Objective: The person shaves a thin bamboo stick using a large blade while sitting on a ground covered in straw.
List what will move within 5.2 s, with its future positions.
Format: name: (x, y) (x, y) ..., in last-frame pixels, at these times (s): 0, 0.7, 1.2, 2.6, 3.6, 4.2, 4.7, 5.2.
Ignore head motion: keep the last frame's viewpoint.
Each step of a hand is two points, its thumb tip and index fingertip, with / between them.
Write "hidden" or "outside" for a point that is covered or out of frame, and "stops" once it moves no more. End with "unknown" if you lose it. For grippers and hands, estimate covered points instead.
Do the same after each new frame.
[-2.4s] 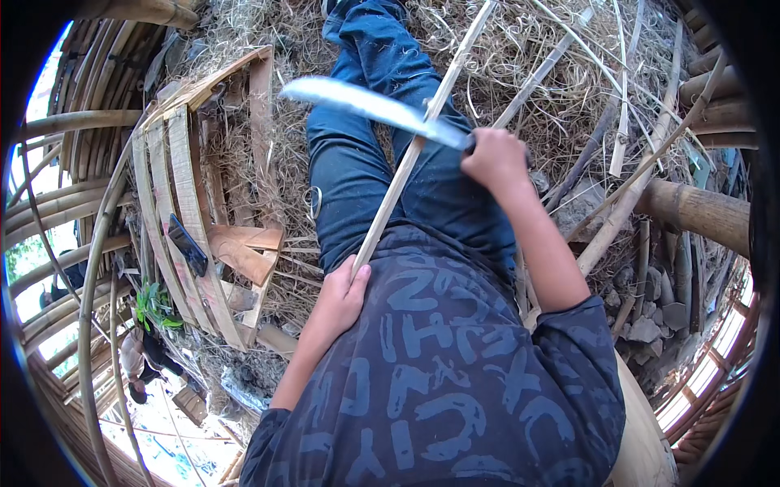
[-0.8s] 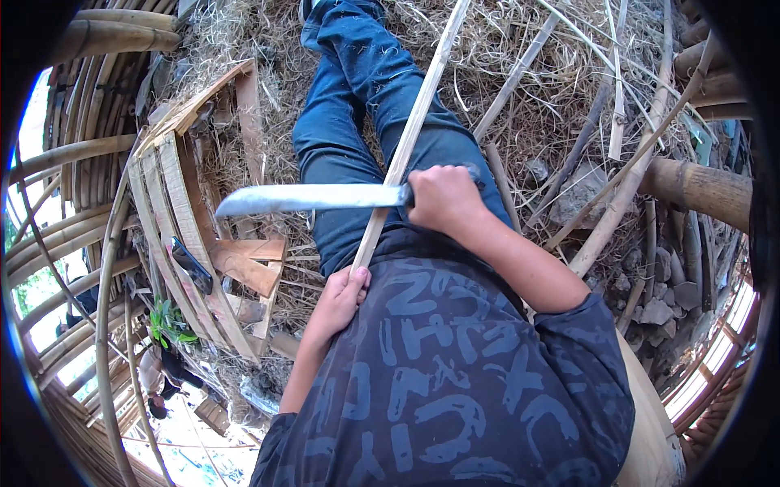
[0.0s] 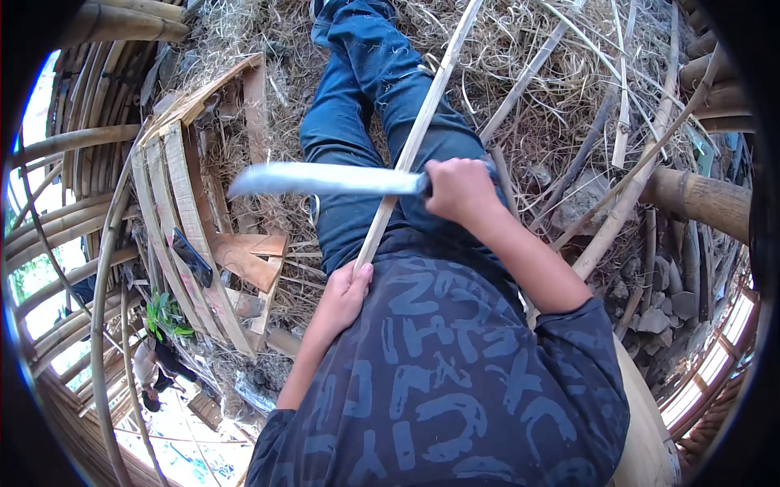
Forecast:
machete with black handle: (363, 181) (401, 116) (464, 53) (361, 161) (420, 74) (372, 146) (466, 52) (378, 141)
thin bamboo stick: (418, 131) (415, 138) (415, 137) (409, 143) (415, 150) (414, 150) (422, 137) (413, 148)
right hand: (435, 188)/(439, 180) (462, 162)/(479, 151) (506, 111)/(519, 112) (427, 179)/(442, 170) (490, 123)/(499, 121) (446, 172)/(457, 165) (508, 110)/(518, 108) (449, 166)/(460, 157)

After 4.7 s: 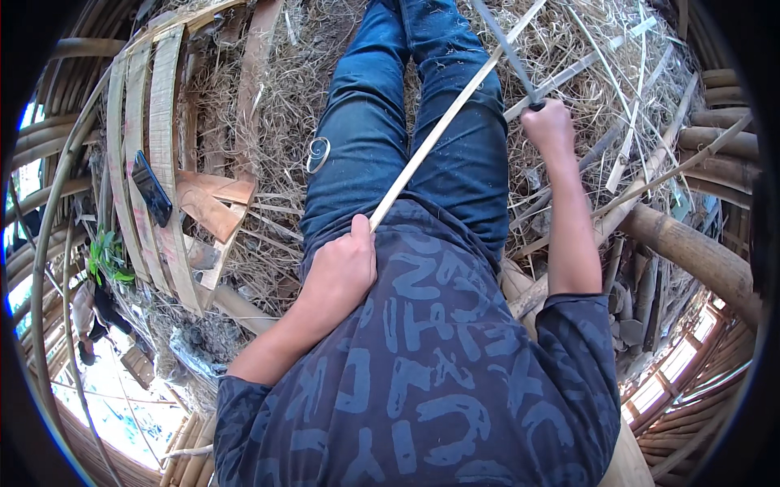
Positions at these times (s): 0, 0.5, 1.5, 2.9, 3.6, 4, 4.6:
machete with black handle: (506, 46) (396, 101) (388, 125) (546, 24) (589, 22) (557, 44) (590, 39)
thin bamboo stick: (453, 108) (440, 116) (445, 105) (440, 104) (460, 111) (451, 91) (426, 57)
left hand: (371, 238)/(360, 239) (366, 233)/(358, 235) (361, 240)/(352, 242) (307, 278)/(301, 285) (305, 262)/(297, 275) (308, 262)/(299, 272) (314, 248)/(313, 266)
right hand: (528, 111)/(536, 112) (463, 145)/(474, 140) (457, 153)/(464, 143) (574, 58)/(582, 60) (607, 53)/(620, 62) (606, 77)/(615, 76) (598, 86)/(607, 96)

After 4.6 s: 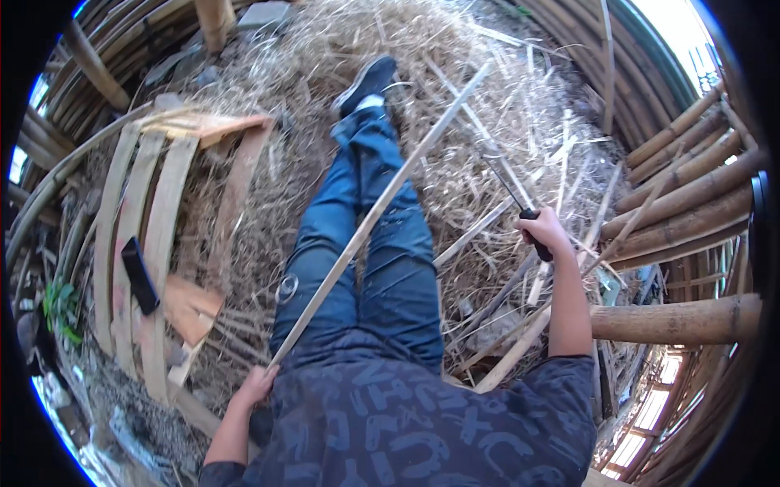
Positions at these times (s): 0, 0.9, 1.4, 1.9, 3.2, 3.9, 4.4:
machete with black handle: (512, 185) (428, 191) (525, 156) (430, 219) (522, 142) (542, 152) (513, 172)
thin bamboo stick: (379, 208) (420, 213) (424, 227) (409, 234) (407, 210) stops
left hand: (276, 365)/(273, 381) (285, 350)/(271, 360) (284, 347)/(273, 354) stops
right hand: (516, 224)/(524, 231) (429, 252)/(436, 262) (534, 189)/(525, 194) (443, 243)/(440, 253) (521, 170)/(516, 181) (547, 182)/(535, 190) (523, 204)/(517, 213)

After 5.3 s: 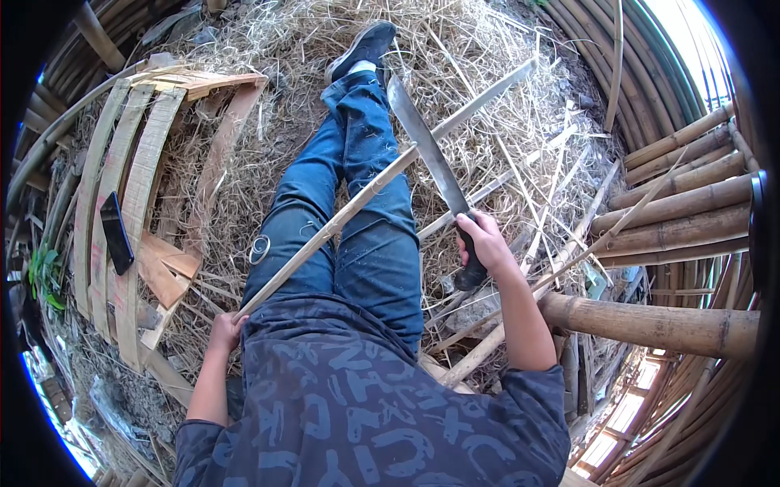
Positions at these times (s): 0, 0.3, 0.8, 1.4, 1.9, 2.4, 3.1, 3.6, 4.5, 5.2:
machete with black handle: (446, 183) (468, 166) (433, 168) (457, 167) (414, 179) (457, 173) (377, 182) (366, 184) (514, 148) (506, 134)
thin bamboo stick: (384, 178) (391, 179) (386, 174) (394, 165) (398, 164) (391, 172) (375, 194) (380, 201) (407, 198) (394, 188)
left hand: (251, 315)/(245, 317) (253, 311)/(243, 314) (253, 312)/(245, 315) (251, 309)/(245, 311) (247, 305)/(240, 309) (243, 306)/(237, 307) (242, 317)/(234, 316) (242, 318)/(231, 308) (248, 316)/(235, 310) (248, 317)/(240, 312)
right hand: (458, 216)/(455, 224) (463, 200)/(458, 209) (433, 205)/(428, 216) (430, 217)/(441, 213) (418, 239)/(420, 229) (435, 218)/(449, 210) (412, 233)/(424, 214) (391, 234)/(417, 233) (515, 187)/(513, 196) (501, 161)/(501, 175)

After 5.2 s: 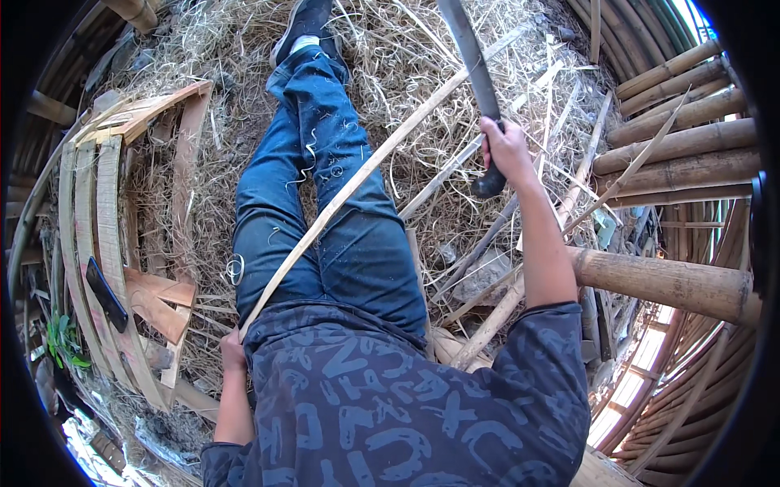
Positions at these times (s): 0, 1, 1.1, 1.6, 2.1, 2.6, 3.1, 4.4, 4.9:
machete with black handle: (481, 85) (424, 122) (429, 112) (510, 70) (483, 83) (521, 88) (499, 97) (499, 115) (427, 162)
thin bamboo stick: (372, 163) (365, 174) (369, 171) (374, 169) (353, 164) (365, 164) (377, 169) (377, 171) (353, 169)
right hand: (481, 118)/(483, 133) (431, 161)/(434, 176) (441, 156)/(444, 168) (499, 114)/(504, 119) (473, 133)/(475, 137) (503, 143)/(506, 143) (497, 154)/(498, 153) (481, 173)/(485, 171) (436, 221)/(441, 216)

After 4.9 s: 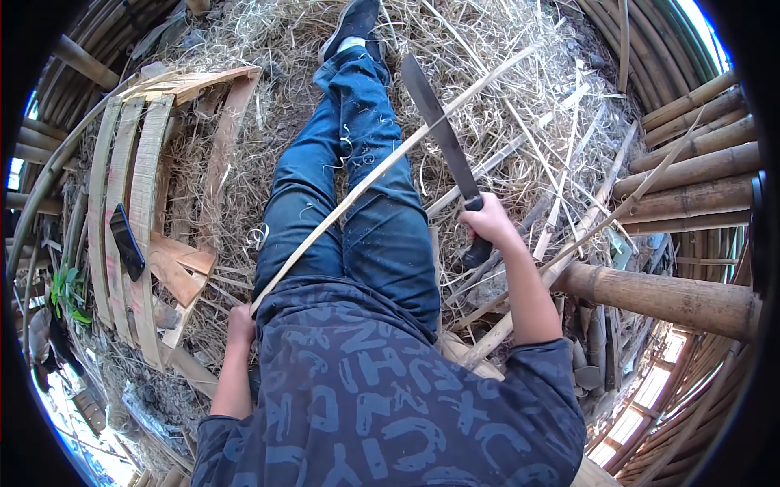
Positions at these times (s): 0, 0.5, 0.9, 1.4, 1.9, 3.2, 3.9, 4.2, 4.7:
machete with black handle: (456, 161) (462, 153) (437, 162) (402, 176) (380, 179) (405, 176) (409, 174) (382, 188) (369, 214)
thin bamboo stick: (385, 166) (395, 159) (394, 158) (382, 154) (356, 138) (376, 193) (368, 198) (367, 201) (367, 215)
left hand: (266, 304)/(258, 308) (266, 301)/(257, 307) (266, 301)/(262, 306) (264, 297)/(260, 298) (267, 294)/(266, 296) (290, 318)/(282, 323) (290, 320)/(280, 326) (294, 321)/(284, 326) (306, 328)/(299, 341)
right hand: (460, 217)/(464, 213) (448, 216)/(454, 211) (436, 224)/(437, 221) (418, 238)/(423, 229) (395, 238)/(401, 226) (418, 226)/(423, 221) (425, 230)/(428, 225) (411, 249)/(413, 243) (386, 257)/(395, 237)

